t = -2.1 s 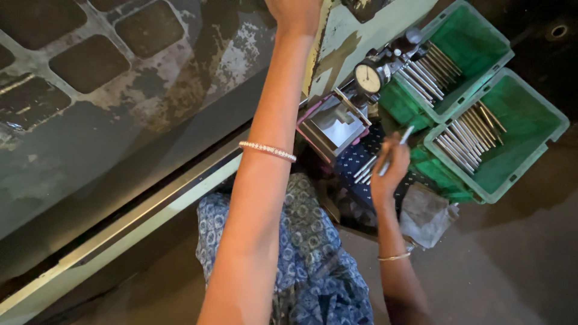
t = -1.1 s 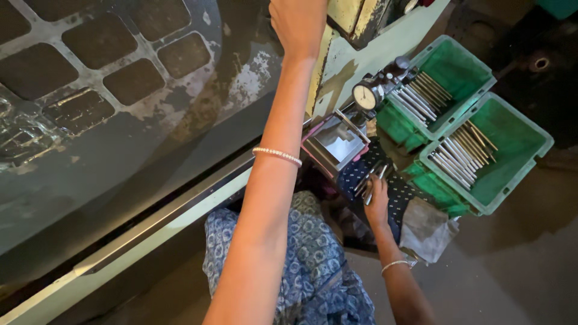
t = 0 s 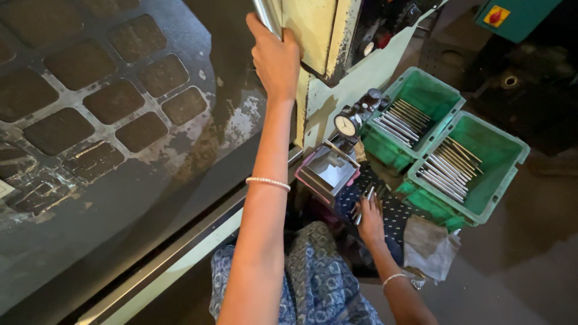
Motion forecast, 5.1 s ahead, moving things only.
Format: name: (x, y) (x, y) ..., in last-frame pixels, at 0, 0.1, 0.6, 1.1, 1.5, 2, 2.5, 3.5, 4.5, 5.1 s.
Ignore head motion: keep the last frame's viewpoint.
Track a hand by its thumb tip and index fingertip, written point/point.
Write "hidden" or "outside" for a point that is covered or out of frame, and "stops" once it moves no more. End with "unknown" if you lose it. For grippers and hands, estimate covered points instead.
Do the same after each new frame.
shiny steel rod: (365, 206) (365, 205) (363, 207) (358, 208) (355, 208) stops
left hand: (284, 30)/(257, 13) (284, 29)/(255, 11) (281, 30)/(251, 16) (282, 29)/(251, 11) (282, 28)/(253, 14) (283, 25)/(259, 18) (281, 24)/(262, 24) (282, 23)/(266, 26) (284, 24)/(272, 28) (283, 24)/(262, 20)
right hand: (356, 201)/(361, 191) (356, 201)/(361, 191) (354, 202)/(360, 194) (347, 205)/(353, 193) (346, 205)/(350, 193) stops

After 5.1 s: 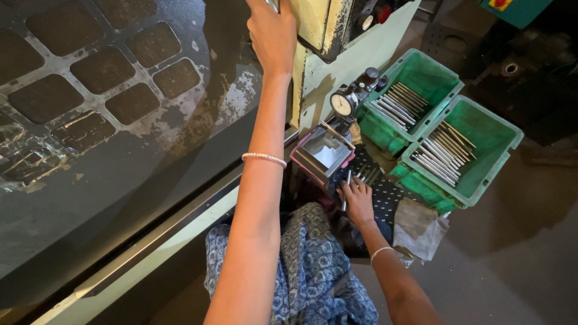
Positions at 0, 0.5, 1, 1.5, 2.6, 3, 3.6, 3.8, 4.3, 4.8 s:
left hand: outside outside outside outside/(270, 2) outside/(275, 12) stops

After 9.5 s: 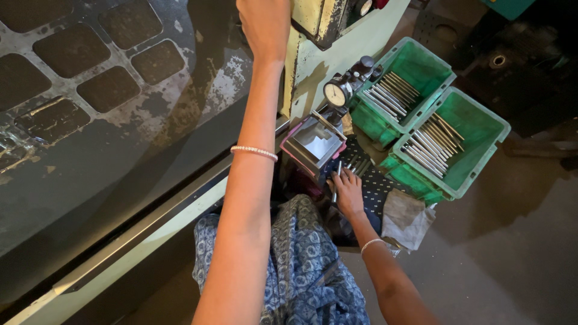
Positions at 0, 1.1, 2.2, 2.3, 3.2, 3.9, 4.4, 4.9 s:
left hand: outside outside outside/(269, 0) outside/(269, 2) outside outside outside outside

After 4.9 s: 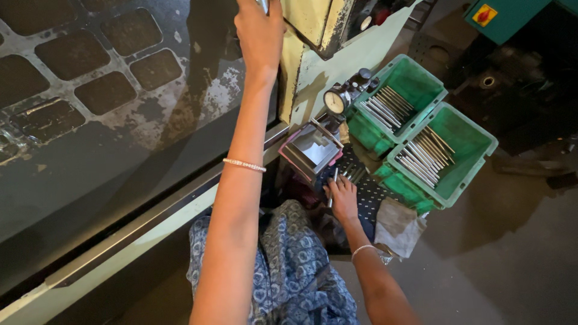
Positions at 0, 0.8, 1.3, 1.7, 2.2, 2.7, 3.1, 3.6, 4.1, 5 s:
left hand: outside outside/(268, 7) outside outside outside/(262, 2) outside outside outside outside (255, 0)/outside

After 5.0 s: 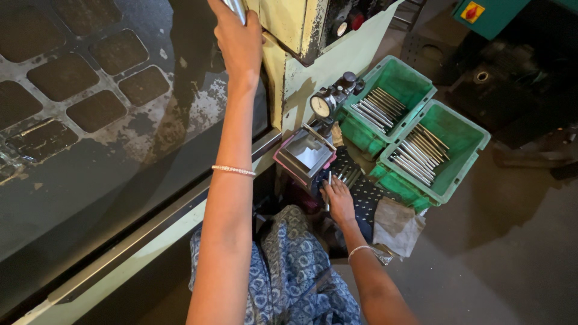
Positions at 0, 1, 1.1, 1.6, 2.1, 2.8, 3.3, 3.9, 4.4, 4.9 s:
shiny steel rod: (328, 190) (329, 191) (329, 191) (329, 190) (329, 189) (329, 182) (324, 181) (304, 171) (328, 171) (337, 170)
left hand: (248, 13)/outside (247, 14)/outside (247, 14)/outside (246, 12)/outside (246, 11)/outside (247, 14)/outside (255, 15)/(251, 28) (251, 15)/(225, 3) (251, 14)/(226, 1) (257, 11)/outside
right hand: (321, 190)/(325, 180) (322, 191)/(325, 180) (322, 191)/(325, 180) (323, 189)/(326, 179) (323, 188)/(325, 177) (331, 173)/(324, 169) (326, 170)/(328, 181) (316, 167)/(302, 160) (334, 160)/(316, 151) (344, 158)/(323, 150)

